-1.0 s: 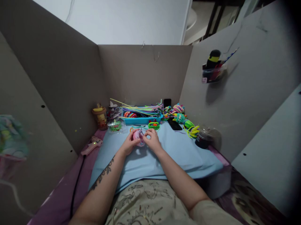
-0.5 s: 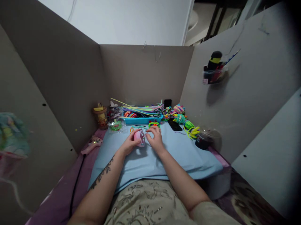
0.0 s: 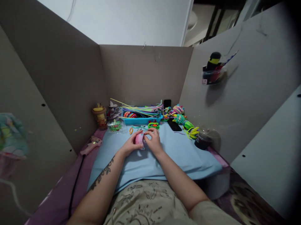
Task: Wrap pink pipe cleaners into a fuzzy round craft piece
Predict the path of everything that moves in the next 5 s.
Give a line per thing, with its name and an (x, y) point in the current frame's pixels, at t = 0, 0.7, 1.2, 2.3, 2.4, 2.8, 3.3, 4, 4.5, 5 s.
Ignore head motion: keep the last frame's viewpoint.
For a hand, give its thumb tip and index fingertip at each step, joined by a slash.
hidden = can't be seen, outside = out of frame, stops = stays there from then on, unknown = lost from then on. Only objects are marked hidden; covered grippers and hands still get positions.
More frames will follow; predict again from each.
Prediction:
left hand: (144, 146)/(143, 131) (141, 142)/(140, 130) (139, 138)/(141, 132) (140, 138)/(138, 130) (139, 137)/(138, 130) (140, 142)/(140, 130) (140, 142)/(141, 131) (142, 143)/(143, 133) (140, 138)/(137, 129) (142, 139)/(138, 129)
right hand: (145, 135)/(144, 135) (144, 137)/(143, 137) (144, 138)/(143, 138) (144, 140)/(142, 139) (143, 141)/(140, 140) (145, 137)/(144, 137) (143, 137)/(142, 136) (143, 138)/(143, 138) (146, 134)/(144, 134) (142, 133)/(142, 137)

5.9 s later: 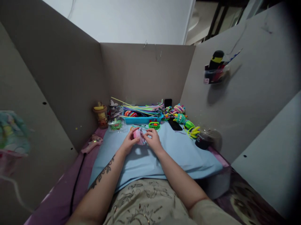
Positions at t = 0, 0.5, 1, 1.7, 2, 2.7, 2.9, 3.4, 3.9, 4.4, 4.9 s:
pink and lavender pipe cleaner craft: (139, 136) (140, 137) (140, 139) (140, 144) (139, 145) (140, 141) (140, 140) (140, 137) (141, 138) (143, 138) (143, 136)
left hand: (140, 138)/(139, 128) (139, 137)/(139, 131) (135, 133)/(139, 131) (139, 135)/(143, 136) (138, 136)/(143, 136) (137, 140)/(141, 132) (139, 141)/(141, 132) (140, 138)/(140, 130) (140, 139)/(141, 131) (142, 138)/(140, 131) (141, 139)/(140, 136)
right hand: (144, 134)/(144, 137) (146, 135)/(146, 139) (147, 135)/(143, 133) (142, 146)/(142, 145) (143, 144)/(142, 144) (144, 140)/(143, 140) (146, 138)/(145, 140) (148, 138)/(147, 140) (146, 139)/(143, 141) (143, 138)/(143, 139) (142, 140)/(142, 140)

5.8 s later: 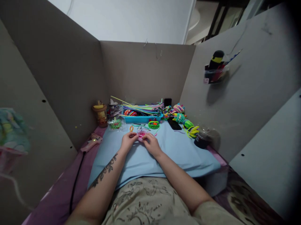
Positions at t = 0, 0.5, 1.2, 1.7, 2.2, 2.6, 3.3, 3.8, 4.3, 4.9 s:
left hand: (139, 136)/(138, 135) (138, 136)/(137, 135) (141, 140)/(141, 135) (141, 141)/(143, 140) (141, 142)/(143, 139) (140, 139)/(141, 140) (136, 133)/(137, 133) (138, 134)/(136, 133) (136, 133)/(135, 133) (137, 136)/(139, 134)

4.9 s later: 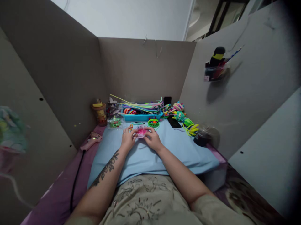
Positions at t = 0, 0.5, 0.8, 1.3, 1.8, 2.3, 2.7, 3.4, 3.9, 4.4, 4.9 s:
left hand: (136, 135)/(138, 132) (138, 136)/(139, 135) (138, 136)/(138, 136) (138, 136)/(138, 135) (138, 136)/(137, 136) (135, 135)/(137, 131) (137, 136)/(139, 136) (139, 138)/(141, 138) (141, 139)/(141, 137) (143, 138)/(142, 139) (140, 136)/(141, 137)
right hand: (145, 136)/(143, 136) (147, 134)/(143, 134) (146, 139)/(142, 140) (145, 137)/(143, 138) (140, 139)/(139, 137) (140, 138)/(138, 138) (141, 138)/(142, 139) (140, 140)/(140, 139) (146, 138)/(144, 138) (150, 135)/(147, 137) (151, 135)/(150, 136)

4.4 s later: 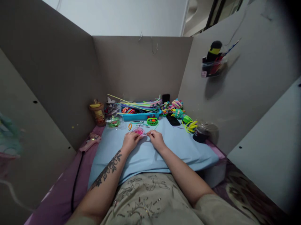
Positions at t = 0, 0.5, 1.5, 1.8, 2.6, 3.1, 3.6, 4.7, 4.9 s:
left hand: (142, 137)/(141, 138) (139, 135)/(140, 136) (143, 141)/(144, 140) (135, 133)/(136, 134) (136, 133)/(136, 136) (138, 133)/(138, 133) (139, 134)/(137, 134) stops
right hand: (149, 134)/(147, 136) (150, 133)/(149, 135) (143, 136)/(141, 137) (144, 134)/(142, 136) (143, 134)/(143, 137) (143, 135)/(143, 137) (147, 130)/(144, 129) stops

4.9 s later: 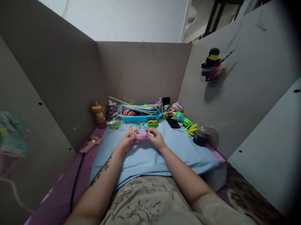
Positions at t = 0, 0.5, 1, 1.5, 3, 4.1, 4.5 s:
pink and lavender pipe cleaner craft: (142, 135) (141, 135) (142, 135) (140, 132) (133, 129) (140, 135) (141, 137)
left hand: (137, 135)/(135, 137) (137, 135)/(135, 137) (138, 135)/(137, 136) (139, 135)/(136, 127) (136, 129)/(130, 122) (140, 132)/(142, 129) (140, 133)/(143, 131)
right hand: (146, 134)/(145, 131) (146, 135)/(145, 135) (147, 134)/(146, 135) (144, 134)/(144, 136) (141, 134)/(144, 138) (144, 132)/(142, 130) (144, 132)/(142, 131)

